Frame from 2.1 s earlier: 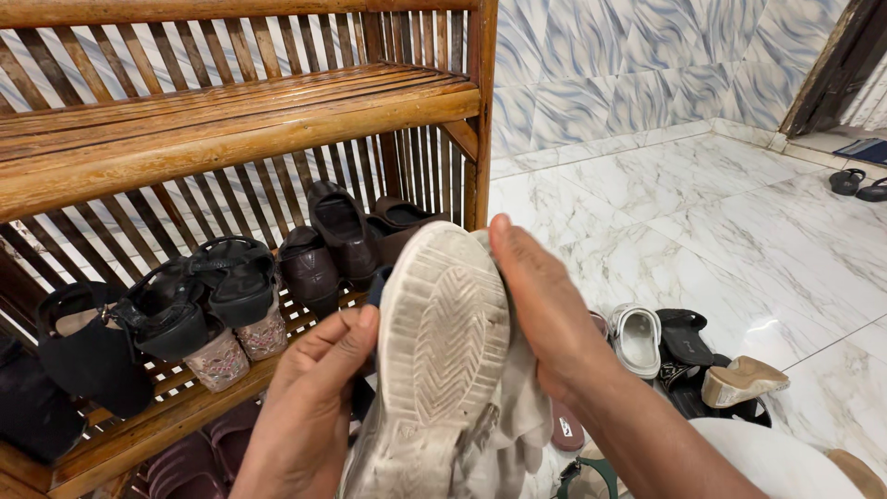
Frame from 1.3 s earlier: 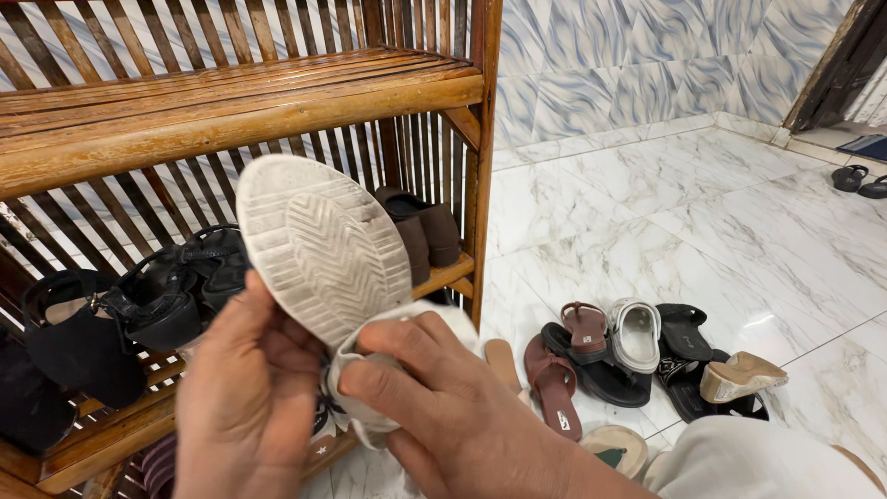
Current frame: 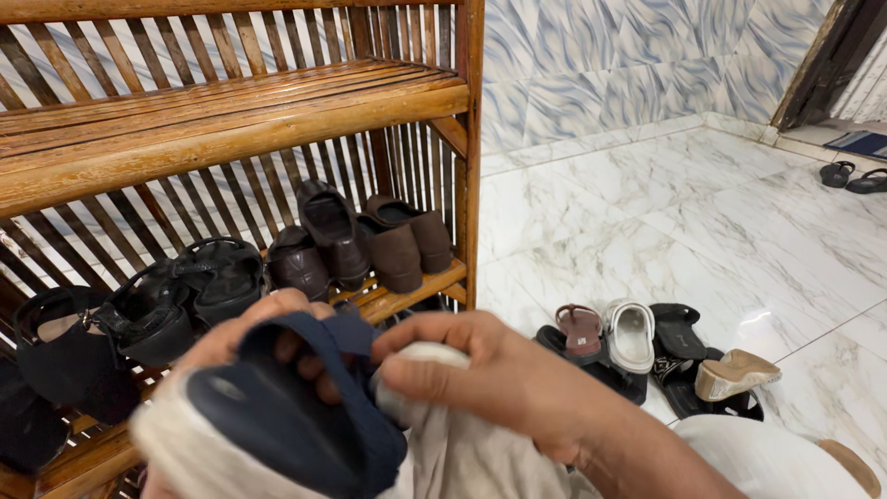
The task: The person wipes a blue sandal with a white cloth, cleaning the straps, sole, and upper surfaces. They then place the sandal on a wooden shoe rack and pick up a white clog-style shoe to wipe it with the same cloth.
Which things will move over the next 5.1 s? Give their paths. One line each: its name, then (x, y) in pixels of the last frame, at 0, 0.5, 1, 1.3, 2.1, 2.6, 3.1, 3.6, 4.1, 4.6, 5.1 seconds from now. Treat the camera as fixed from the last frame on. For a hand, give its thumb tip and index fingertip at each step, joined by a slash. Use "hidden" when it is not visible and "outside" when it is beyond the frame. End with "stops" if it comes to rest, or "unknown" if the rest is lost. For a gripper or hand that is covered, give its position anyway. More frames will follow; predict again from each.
navy blue sandal with white sole: (270, 416) (312, 424) (388, 425) (411, 438) (381, 375) (347, 361) (348, 353) (411, 351) (420, 378) (399, 322) (366, 315)
white cloth: (457, 444) (460, 441) (470, 428) (460, 384) (459, 321) (450, 356) (519, 435) (529, 434) (538, 432) (534, 334) (401, 328)
left hand: (263, 314)/(290, 343) (282, 347)/(295, 377) (395, 418)/(396, 392) (405, 414)/(429, 400) (271, 294)/(378, 289) (187, 286)/(346, 269) (149, 294)/(304, 249) (218, 306)/(262, 336) (364, 326)/(409, 349) (212, 290)/(387, 279) (236, 303)/(422, 287)
right hand: (390, 374)/(375, 366) (384, 388)/(383, 337) (402, 389)/(404, 348) (408, 373)/(401, 329) (446, 306)/(453, 270) (427, 344)/(413, 304) (429, 356)/(437, 353) (487, 329)/(477, 312) (466, 334)/(460, 314) (546, 215)/(578, 191) (402, 350)/(402, 272)

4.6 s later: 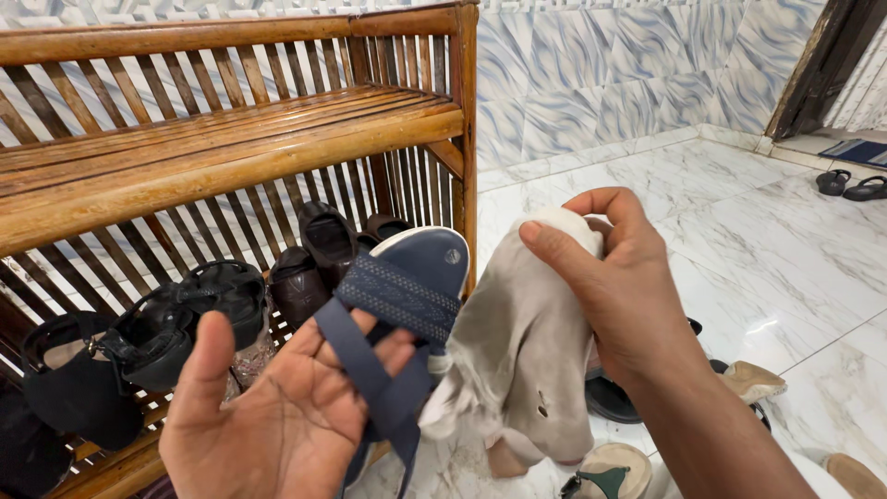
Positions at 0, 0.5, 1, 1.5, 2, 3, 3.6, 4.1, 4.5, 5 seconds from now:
navy blue sandal with white sole: (391, 340) (358, 333) (366, 303) (345, 326) (355, 341) (318, 355) (347, 347) (405, 348) (363, 348) (339, 315)
white cloth: (524, 347) (391, 347) (349, 390) (394, 354) (492, 332) (481, 390) (450, 402) (507, 399) (486, 387) (439, 311)
left hand: (206, 314)/(378, 297) (230, 325)/(412, 304) (158, 347)/(397, 317) (114, 359)/(382, 302) (118, 326)/(345, 290) (379, 356)/(388, 330) (287, 327)/(325, 296) (293, 335)/(372, 329) (236, 290)/(320, 307) (206, 240)/(330, 254)
right hand: (532, 231)/(562, 206) (392, 368)/(390, 292) (369, 378)/(345, 337) (398, 348)/(387, 294) (495, 255)/(511, 201) (468, 290)/(448, 256) (413, 303)/(411, 285) (469, 268)/(459, 276) (427, 229)/(417, 242) (379, 189)/(413, 188)

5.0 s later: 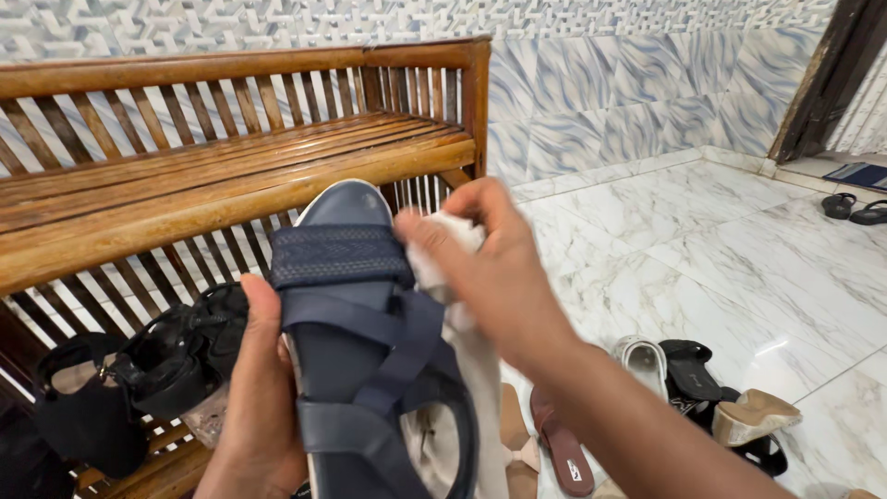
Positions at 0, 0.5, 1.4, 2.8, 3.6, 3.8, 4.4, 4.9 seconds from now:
navy blue sandal with white sole: (363, 347) (318, 337) (248, 324) (249, 315) (303, 364) (356, 369) (385, 401) (382, 398)
white cloth: (464, 347) (477, 375) (405, 446) (363, 429) (456, 342) (447, 302) (523, 361) (438, 312)
left hand: (241, 273)/(355, 285) (188, 283)/(313, 275) (101, 285)/(221, 238) (76, 296)/(222, 252) (195, 292)/(265, 282) (270, 300)/(327, 296) (318, 330)/(376, 331) (322, 337)/(345, 330)
right hand: (408, 226)/(439, 224) (460, 283)/(462, 259) (409, 387)/(387, 345) (373, 411)/(353, 395) (460, 298)/(471, 250) (438, 323)/(452, 277) (516, 271)/(523, 230) (465, 309)/(458, 275)

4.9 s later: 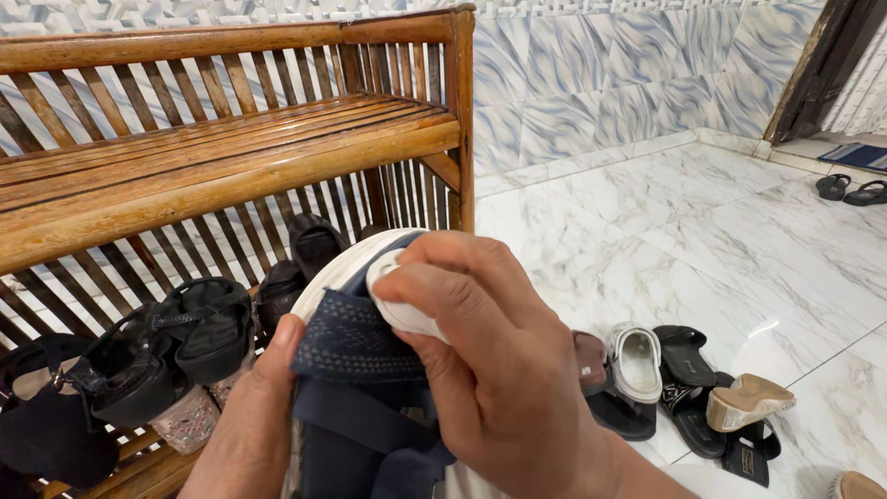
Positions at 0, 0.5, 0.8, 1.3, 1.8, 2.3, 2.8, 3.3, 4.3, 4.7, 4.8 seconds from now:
navy blue sandal with white sole: (358, 395) (375, 392) (350, 384) (334, 339) (332, 407) (332, 413) (337, 418) (246, 390) (281, 404) (295, 415) (305, 418)
white cloth: (405, 305) (489, 391) (432, 338) (297, 448) outside outside outside (476, 417) outside outside outside
left hand: (289, 332)/(318, 323) (283, 305)/(357, 305) (247, 302)/(355, 295) (252, 302)/(343, 324) (242, 311)/(337, 333) (245, 312)/(345, 352) (250, 318)/(347, 356) (61, 323)/(220, 279) (155, 328)/(284, 305) (191, 336)/(297, 324) (212, 329)/(307, 335)
right hand: (436, 300)/(425, 263) (471, 252)/(468, 218) (432, 307)/(439, 273) (328, 426)/(312, 416) (325, 427)/(323, 405) (325, 445)/(309, 429) (331, 455)/(316, 442) (473, 279)/(480, 248) (349, 481)/(330, 440) (331, 469)/(333, 379) outside/(331, 393)

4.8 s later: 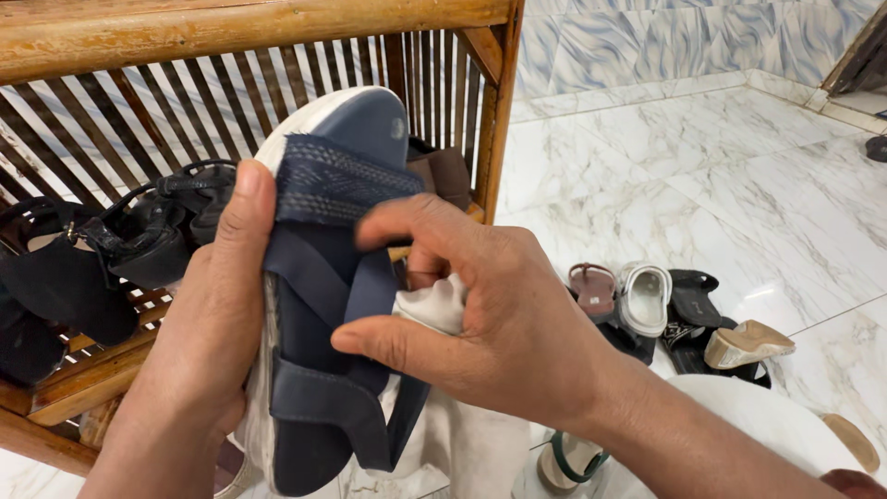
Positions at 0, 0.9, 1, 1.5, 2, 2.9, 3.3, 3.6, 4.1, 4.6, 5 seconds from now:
navy blue sandal with white sole: (326, 291) (346, 315) (340, 315) (345, 310) (364, 330) (360, 316) (341, 276) (316, 267) (102, 221) (258, 174) (204, 177)
white cloth: (464, 416) (478, 400) (473, 408) (498, 375) (418, 257) (488, 396) (502, 297) (438, 247) (378, 392) (413, 407) (390, 398)
left hand: (233, 175)/(329, 213) (338, 295)/(337, 232) (327, 291)/(335, 222) (316, 266)/(323, 208) (399, 300)/(388, 241) (381, 318)/(366, 234) (334, 245)/(342, 212) (262, 211)/(297, 200) outside/(60, 139) (130, 161)/(169, 100) (13, 142)/(176, 111)
right hand: (345, 356)/(362, 252) (383, 318)/(398, 282) (380, 321)/(394, 284) (438, 271)/(432, 202) (413, 237)/(427, 195) (415, 195)/(416, 197) (503, 143)/(498, 129) (416, 189)/(413, 159) (340, 314)/(320, 284) (406, 246)/(395, 230) (381, 280)/(380, 240)

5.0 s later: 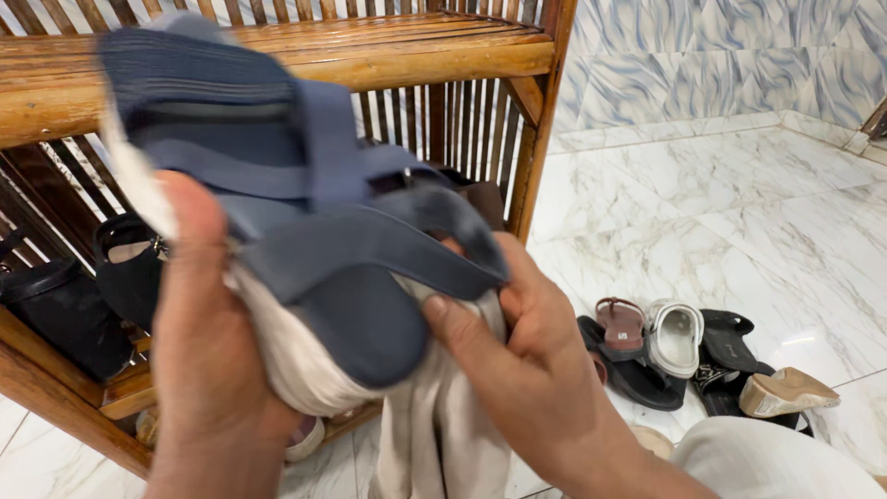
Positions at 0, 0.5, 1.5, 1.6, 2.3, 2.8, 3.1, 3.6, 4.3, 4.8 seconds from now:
navy blue sandal with white sole: (291, 215) (284, 186) (357, 311) (381, 325) (453, 416) (379, 440) (333, 427) (328, 378) (328, 346) (339, 344)
white cloth: (437, 416) (366, 392) (507, 336) (484, 307) (539, 405) (468, 494) (411, 471) (390, 490) (358, 442) (364, 442)
left hand: (166, 190)/(270, 160) (249, 196)/(203, 152) (325, 244)/(336, 221) (368, 263)/(381, 240) (420, 362)/(422, 348) (364, 412)/(398, 407) (311, 404)/(352, 393) (305, 372)/(305, 365) (303, 337)/(311, 337) (305, 336)/(293, 338)
right hand: (432, 309)/(431, 272) (349, 350)/(355, 293) (503, 264)/(517, 211) (468, 301)/(481, 254) (518, 324)/(513, 321) (462, 493)/(418, 452) outside/(378, 432) (336, 442)/(341, 383) (321, 382)/(321, 344) (333, 383)/(328, 345)

